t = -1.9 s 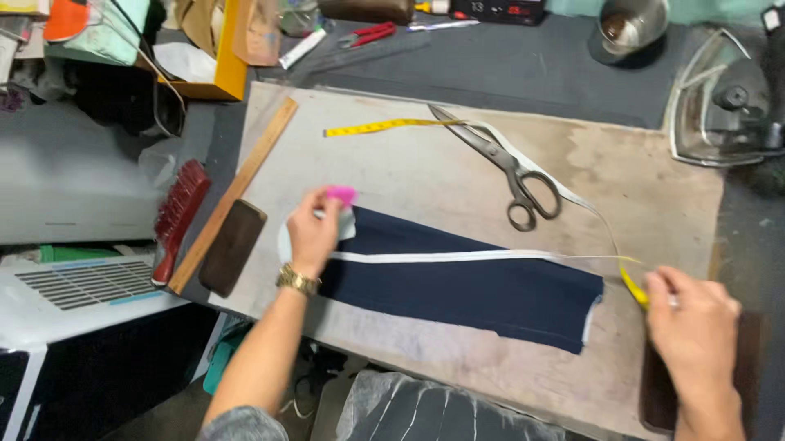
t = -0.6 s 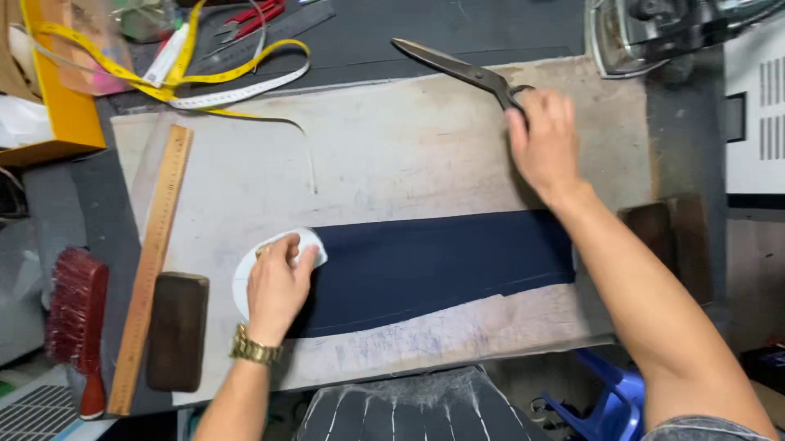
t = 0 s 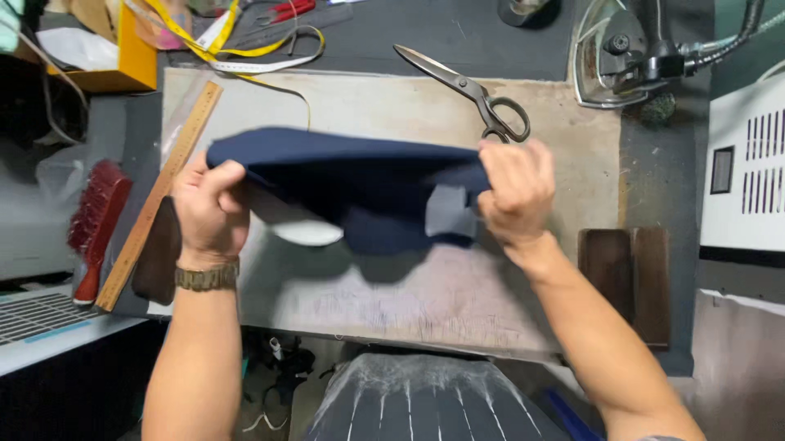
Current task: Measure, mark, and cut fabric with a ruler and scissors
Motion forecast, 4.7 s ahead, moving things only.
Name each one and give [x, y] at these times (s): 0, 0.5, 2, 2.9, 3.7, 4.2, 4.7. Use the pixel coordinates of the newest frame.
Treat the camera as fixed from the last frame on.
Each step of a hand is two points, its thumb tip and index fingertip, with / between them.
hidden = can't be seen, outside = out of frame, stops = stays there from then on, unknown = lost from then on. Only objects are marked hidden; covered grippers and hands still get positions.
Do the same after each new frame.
navy fabric sleeve piece: [356, 186] [339, 172] [312, 205] stops
wooden ruler: [159, 196] [159, 196] [167, 207] [158, 203] [190, 199] [438, 233] [444, 221]
pink tailor's chalk: hidden hidden hidden hidden [388, 80] [513, 172] [485, 299]
left hand: [241, 160]/[237, 162] [239, 221]/[230, 233] [138, 245]/[124, 249] [131, 239]/[115, 241] [237, 298]/[232, 283] [442, 285]/[430, 273] [450, 279]/[449, 240]
right hand: [496, 177]/[480, 150] [428, 242]/[422, 232] [221, 133]/[219, 129] [161, 20]/[157, 12] [385, 84]/[385, 78] [500, 173]/[502, 174] [479, 299]/[477, 296]

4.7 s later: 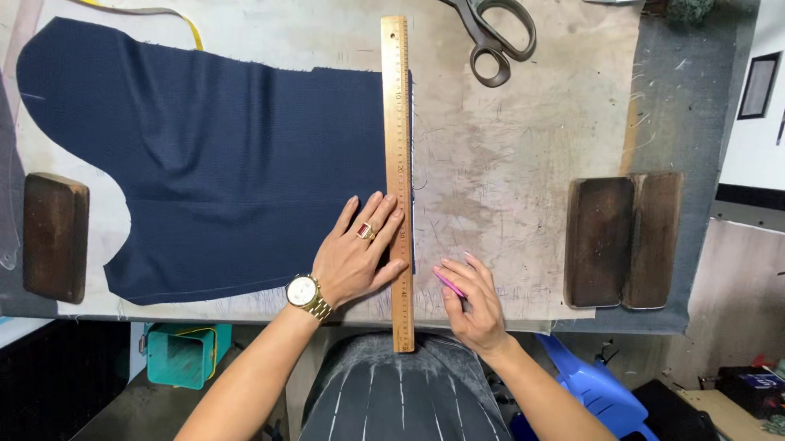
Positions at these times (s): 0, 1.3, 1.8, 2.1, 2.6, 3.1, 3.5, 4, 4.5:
pink tailor's chalk: [450, 285] [423, 318] stops
left hand: [408, 260]/[404, 211] [409, 247]/[408, 193] stops
right hand: [442, 285]/[440, 281] [418, 321]/[421, 320] stops

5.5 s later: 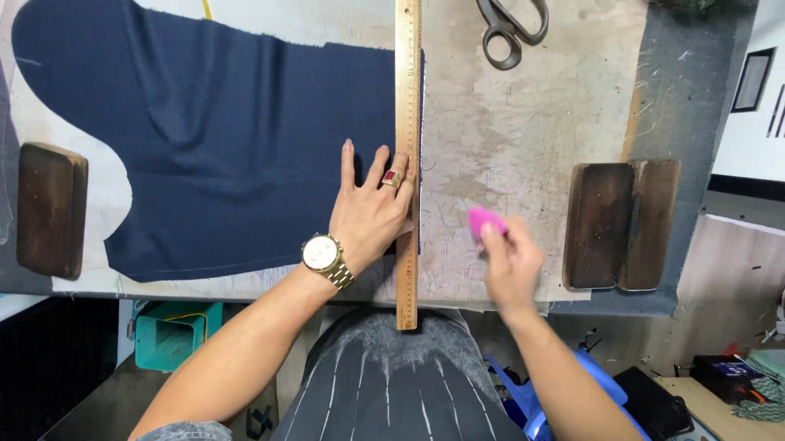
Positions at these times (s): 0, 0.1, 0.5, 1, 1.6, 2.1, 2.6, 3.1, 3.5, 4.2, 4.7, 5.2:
wooden ruler: [407, 157] [408, 156] [405, 164] [403, 158] [406, 156] [406, 158] [345, 139] [238, 46] [249, 40] [241, 37] [243, 36] [225, 24]
pink tailor's chalk: [486, 223] [483, 188] [440, 65] [429, 39] [426, 161] [427, 322] [336, 341] [437, 142] [432, 101] [413, 61] [409, 59] [420, 79]
left hand: [405, 222]/[413, 172] [404, 222]/[410, 172] [404, 216]/[409, 168] [404, 212]/[406, 167] [405, 223]/[407, 172] [402, 202]/[410, 165] [356, 131]/[359, 102] [264, 54]/[276, 33] [268, 44]/[280, 29] [265, 47]/[279, 27] [266, 47]/[279, 27] [250, 34]/[261, 9]
right hand: [486, 224]/[480, 222] [481, 188]/[481, 178] [439, 57]/[435, 63] [426, 30]/[423, 35] [421, 161]/[422, 159] [431, 319]/[438, 342] [343, 339]/[352, 346] [432, 138]/[428, 136] [428, 97]/[428, 92] [412, 62]/[416, 57] [408, 61]/[410, 54] [414, 75]/[417, 65]

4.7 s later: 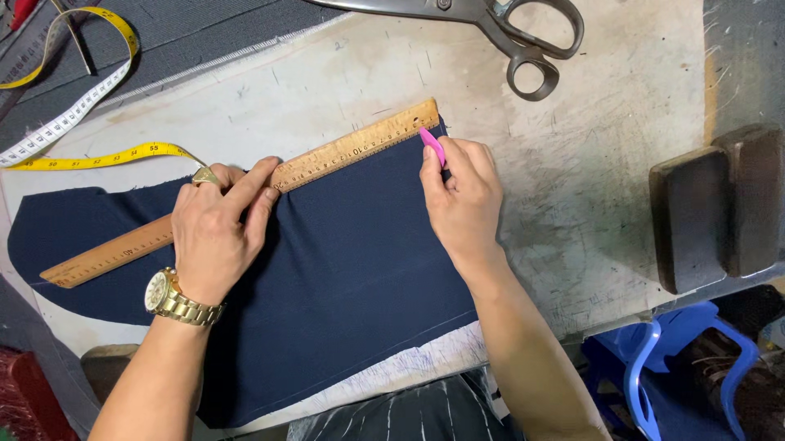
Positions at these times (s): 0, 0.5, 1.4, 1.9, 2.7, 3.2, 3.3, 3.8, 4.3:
wooden ruler: [243, 194] [224, 203] [350, 357] [352, 354] [346, 357] [346, 358] [346, 358] [374, 313] [458, 291]
pink tailor's chalk: [433, 147] [461, 179] [535, 332] [535, 334] [501, 329] [500, 329] [500, 329] [531, 344] [522, 375]
left hand: [270, 190]/[275, 164] [253, 196]/[253, 168] [363, 350]/[368, 333] [364, 348]/[367, 331] [365, 349]/[368, 333] [363, 350]/[368, 333] [364, 350]/[367, 334] [370, 349]/[356, 315] [476, 307]/[458, 262]
right hand: [433, 149]/[433, 142] [452, 175]/[453, 166] [532, 334]/[533, 331] [531, 337]/[531, 334] [500, 328]/[501, 329] [500, 328]/[501, 329] [500, 328]/[501, 329] [530, 348]/[526, 341] [515, 381]/[519, 374]

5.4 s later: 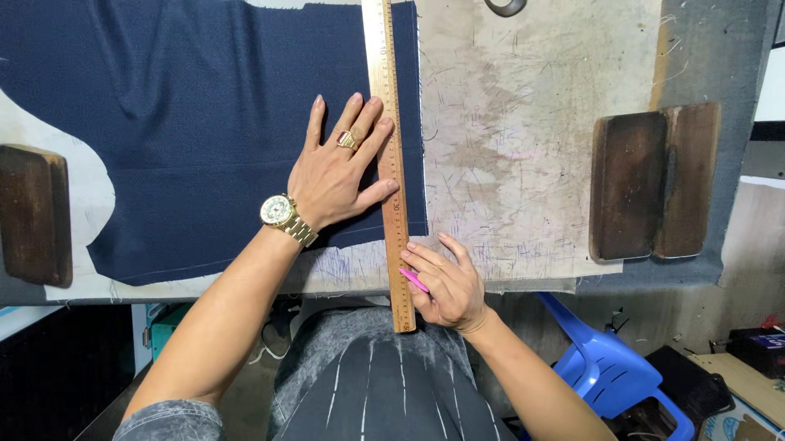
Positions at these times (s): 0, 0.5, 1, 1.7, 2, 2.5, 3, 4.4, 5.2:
wooden ruler: [390, 159] [391, 156] [390, 157] [391, 158] [391, 154] [379, 143] [375, 130] [377, 153] [470, 208]
pink tailor's chalk: [415, 282] [414, 280] [414, 280] [415, 281] [418, 276] [435, 57] [410, 3] [413, 202] [543, 226]
left hand: [401, 182]/[392, 120] [401, 182]/[394, 119] [401, 181]/[394, 118] [401, 182]/[394, 119] [400, 180]/[395, 118] [395, 181]/[390, 116] [393, 179]/[386, 114] [395, 182]/[388, 120] [446, 257]/[459, 228]
right hand: [407, 285]/[412, 281] [409, 282]/[412, 281] [408, 281]/[411, 280] [409, 282]/[412, 281] [411, 277]/[410, 278] [436, 50]/[434, 44] outside [404, 208]/[407, 199] [530, 28]/[531, 6]

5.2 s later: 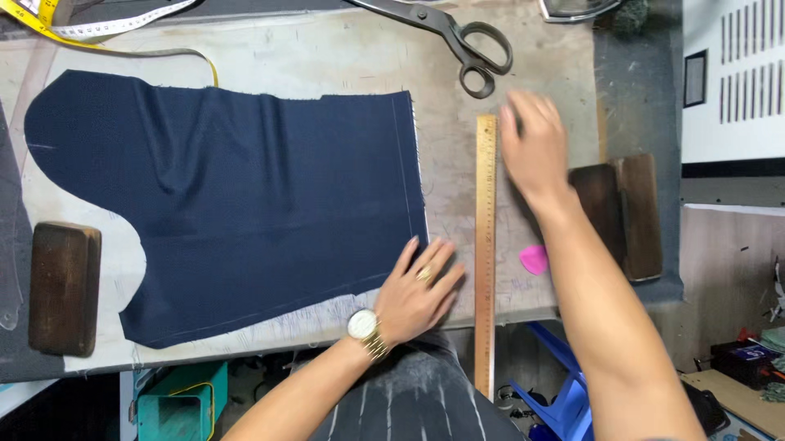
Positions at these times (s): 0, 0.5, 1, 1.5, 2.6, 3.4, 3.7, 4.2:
large tailor's scissors: [444, 25] [464, 144] [467, 383] [453, 349] [441, 339] [441, 339] [442, 339] [442, 327]
left hand: [456, 294]/[465, 267] [388, 282]/[395, 267] [402, 291]/[405, 274] [411, 275]/[419, 275] stops
right hand: [505, 109]/[504, 94] [469, 192]/[467, 183] [478, 428]/[460, 430] [456, 406]/[442, 383] [433, 393]/[432, 376] [430, 393]/[434, 378] [431, 390]/[434, 379] [434, 380]/[434, 366]

